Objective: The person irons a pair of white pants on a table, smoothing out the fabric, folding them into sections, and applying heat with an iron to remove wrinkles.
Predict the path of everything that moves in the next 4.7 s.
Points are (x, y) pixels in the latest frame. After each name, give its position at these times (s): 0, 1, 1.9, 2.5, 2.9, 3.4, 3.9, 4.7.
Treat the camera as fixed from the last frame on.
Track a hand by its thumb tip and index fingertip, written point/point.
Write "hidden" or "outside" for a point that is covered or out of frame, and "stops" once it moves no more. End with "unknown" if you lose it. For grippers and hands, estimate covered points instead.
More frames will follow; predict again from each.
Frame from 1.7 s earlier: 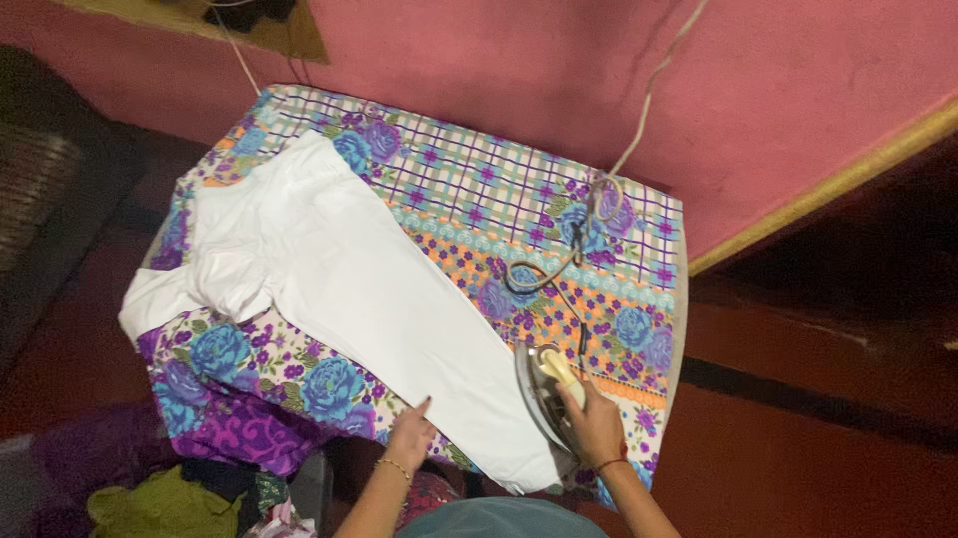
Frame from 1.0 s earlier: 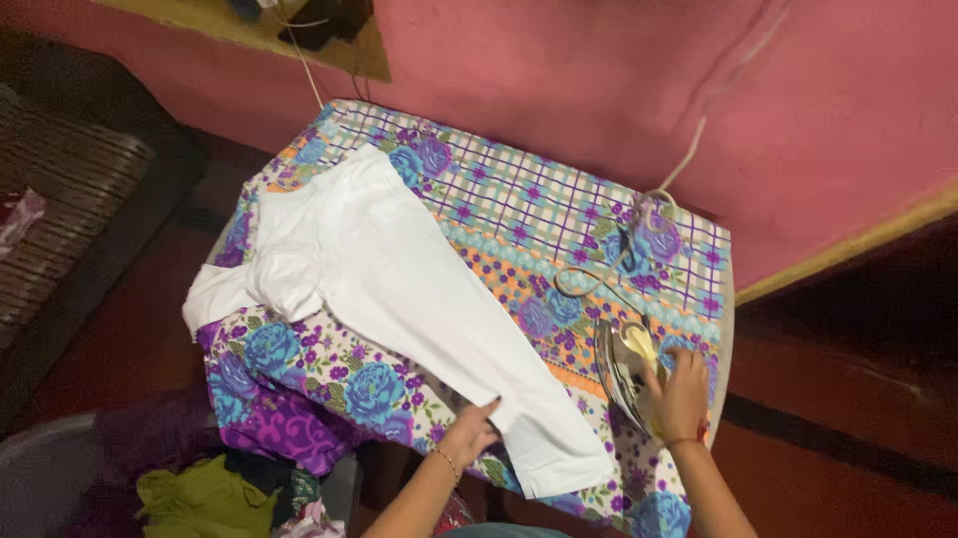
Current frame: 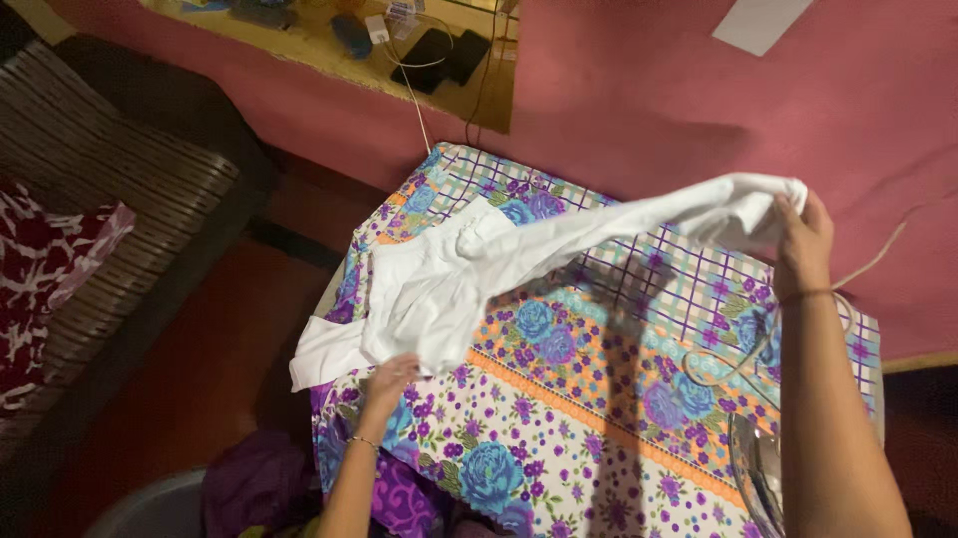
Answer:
white pants: (464, 273) (533, 310) (658, 298) (504, 357) (511, 366) (524, 334) (585, 260) (493, 319)
left hand: (417, 374)/(417, 364) (576, 386)/(583, 382) (621, 253)/(616, 201) (383, 317)/(404, 301) (369, 325)/(389, 322) (375, 237)/(397, 230) (360, 126)/(380, 119) (341, 269)/(349, 272)
right hand: (771, 197)/(767, 191) (557, 426)/(578, 388) (754, 471)/(764, 439) outside outside outside outside outside

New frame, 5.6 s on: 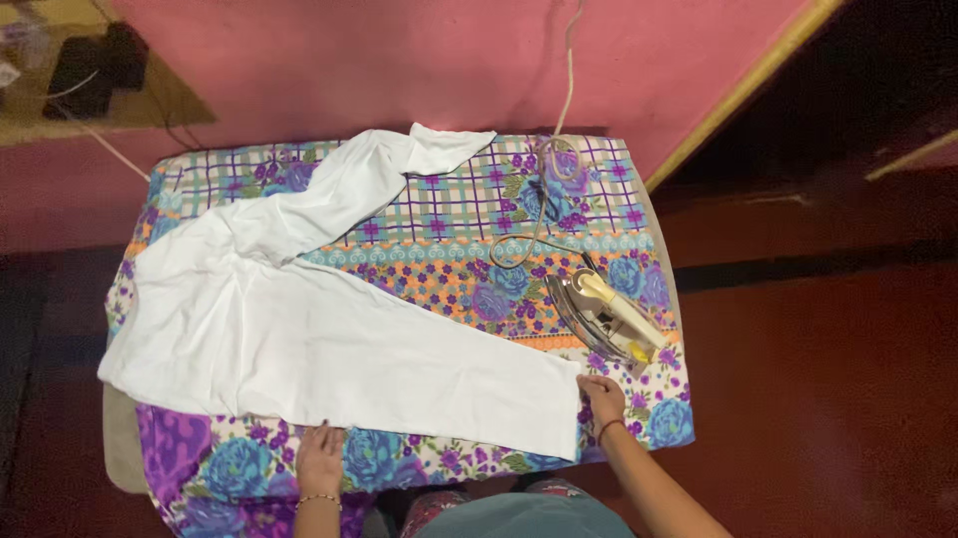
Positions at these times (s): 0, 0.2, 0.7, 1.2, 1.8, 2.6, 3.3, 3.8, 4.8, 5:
steel iron with cream handle: (605, 320) (605, 320) (595, 314) (551, 375) (538, 396) (428, 352) (333, 317) (408, 363) (443, 391) (392, 386)
left hand: (317, 426)/(314, 417) (361, 433)/(360, 422) (406, 440)/(399, 426) (415, 442)/(401, 433) (388, 433)/(390, 425) (299, 406)/(301, 399) (296, 400)/(307, 396) (308, 412)/(320, 403) (289, 403)/(292, 398) (272, 389)/(274, 390)
right hand: (578, 371)/(586, 374) (609, 359)/(626, 360) (601, 295)/(605, 312) (548, 358)/(552, 356) (538, 388)/(551, 384) (434, 343)/(447, 335) (330, 302)/(354, 305) (411, 358)/(424, 350) (450, 390)/(464, 381) (400, 386)/(419, 379)

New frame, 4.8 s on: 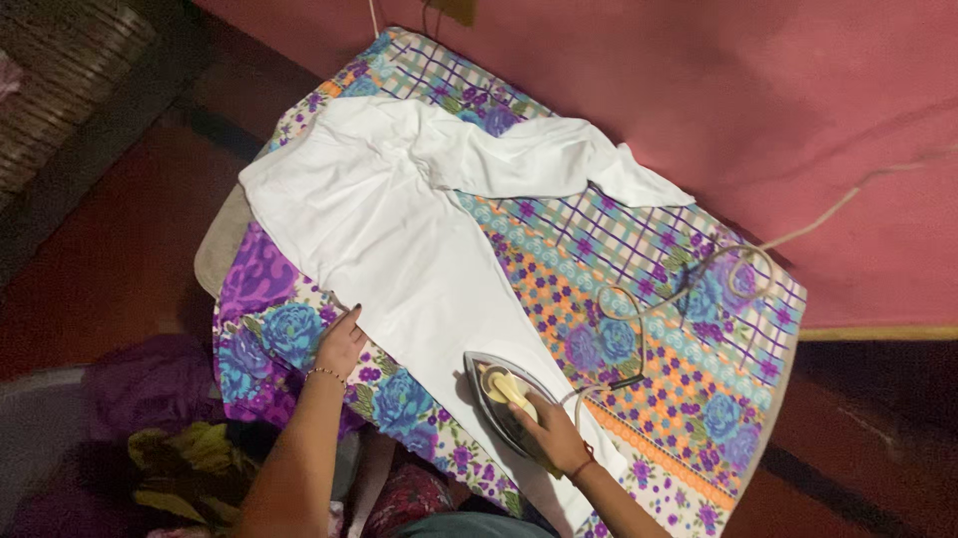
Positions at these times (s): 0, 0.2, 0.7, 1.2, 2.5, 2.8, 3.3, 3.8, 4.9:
white pants: (412, 227) (412, 227) (412, 227) (412, 227) (412, 227) (412, 227) (412, 227) (417, 242) (466, 289)
steel iron with cream handle: (510, 407) (475, 374) (394, 293) (407, 310) (639, 456) (674, 415) (677, 390) stops
left hand: (357, 309)/(359, 305) (350, 288)/(349, 288) (311, 261)/(316, 258) (330, 291)/(331, 285) (448, 424)/(458, 410) (432, 408)/(444, 396) (412, 368)/(418, 364) (431, 377)/(435, 377) (491, 487)/(485, 493)
right hand: (513, 407)/(523, 404) (474, 374)/(487, 376) (388, 285)/(407, 296) (401, 302)/(417, 313) (654, 446)/(654, 455) (687, 392)/(689, 403) (662, 355)/(675, 356) (540, 342)/(543, 352) (634, 428)/(642, 419)

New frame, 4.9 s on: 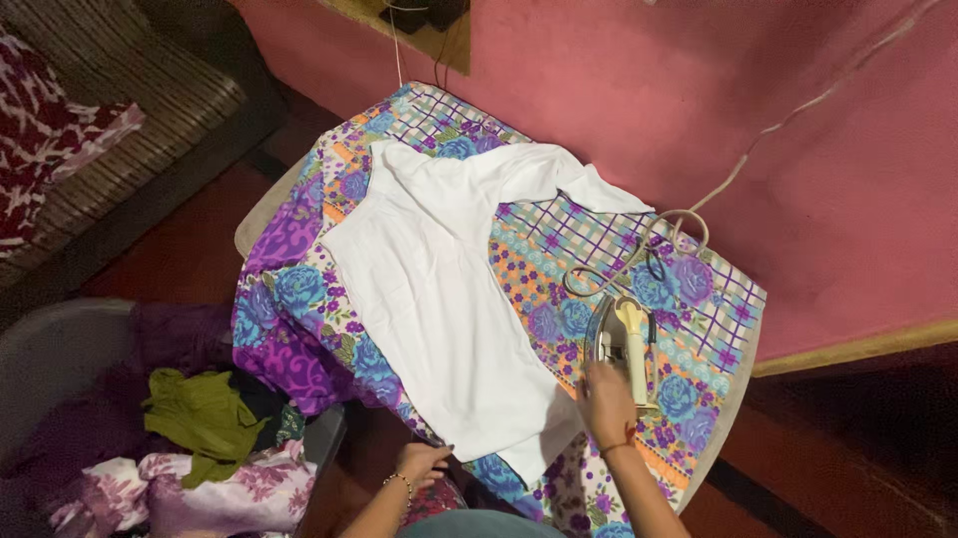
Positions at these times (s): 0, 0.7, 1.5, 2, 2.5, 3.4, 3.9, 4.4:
steel iron with cream handle: (624, 356) (601, 365) (517, 389) (504, 380) (471, 323) (433, 266) (475, 369) (486, 381)
left hand: (453, 444)/(448, 454) (404, 428)/(404, 435) (394, 381)/(386, 374) (354, 273)/(347, 279) (329, 254)/(329, 257) (359, 305)/(365, 306) (394, 361)/(398, 358) (423, 417)/(424, 416)
right hand: (580, 381)/(588, 373) (603, 328)/(605, 350) (512, 367)/(524, 381) (501, 368)/(519, 376) (467, 308)/(483, 324) (427, 247)/(445, 270) (470, 354)/(483, 376) (485, 377)/(502, 375)

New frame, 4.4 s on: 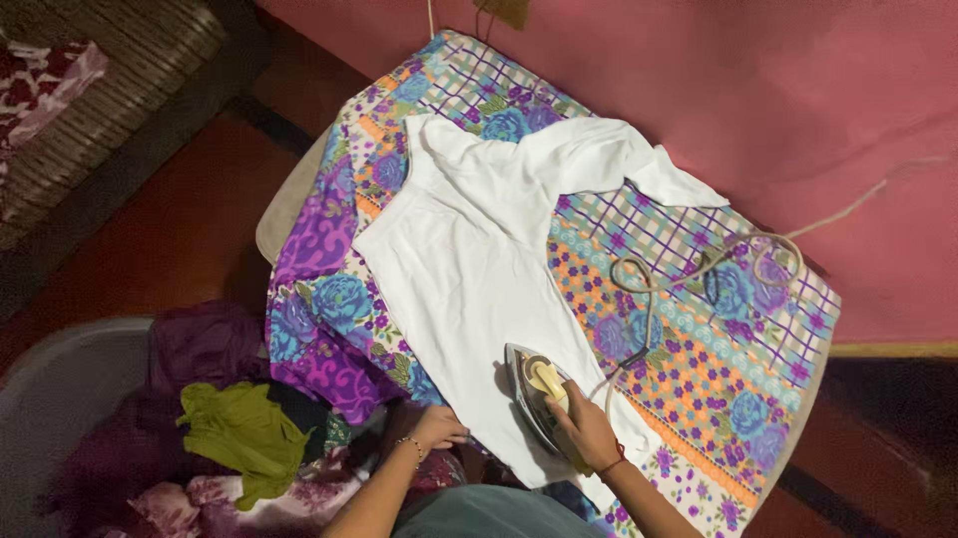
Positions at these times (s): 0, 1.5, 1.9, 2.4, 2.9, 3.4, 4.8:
steel iron with cream handle: (545, 400) (415, 254) (494, 388) (533, 438) (471, 373) (392, 267) (619, 360)
left hand: (471, 425)/(470, 423) (385, 312)/(387, 309) (408, 360)/(408, 351) (415, 352)/(415, 345) (381, 289)/(380, 294) (302, 263)/(339, 265) (368, 322)/(372, 315)
right hand: (547, 400)/(562, 393) (419, 256)/(434, 257) (496, 387)/(512, 374) (535, 436)/(548, 418) (474, 384)/(490, 380) (386, 281)/(408, 282) (623, 356)/(641, 347)

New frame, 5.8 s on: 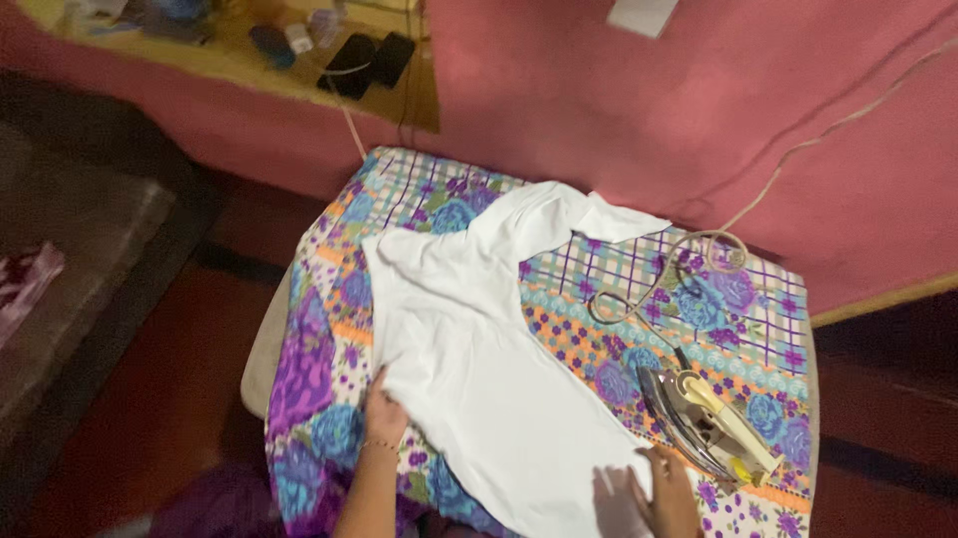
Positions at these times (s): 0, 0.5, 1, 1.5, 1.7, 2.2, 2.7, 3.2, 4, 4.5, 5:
white pants: (482, 341) (482, 346) (526, 377) (593, 427) (596, 412) (560, 281) (589, 205) (596, 230) (606, 261) (613, 262) (573, 248)
left hand: (385, 369)/(400, 358) (461, 361)/(464, 352) (525, 421)/(507, 419) (645, 418)/(690, 398) (637, 401)/(695, 378) (613, 166)/(600, 165) outside outside (790, 169)/(816, 24) (794, 175)/(845, 92) (669, 33)/outside
right hand: (630, 471)/(639, 449) (541, 399)/(554, 379) (588, 403)/(559, 382) (656, 439)/(665, 393) (673, 422)/(687, 385) (876, 341)/(863, 295) outside (945, 16)/outside (901, 92)/(849, 35) (835, 166)/(883, 25) (599, 335)/(611, 306)

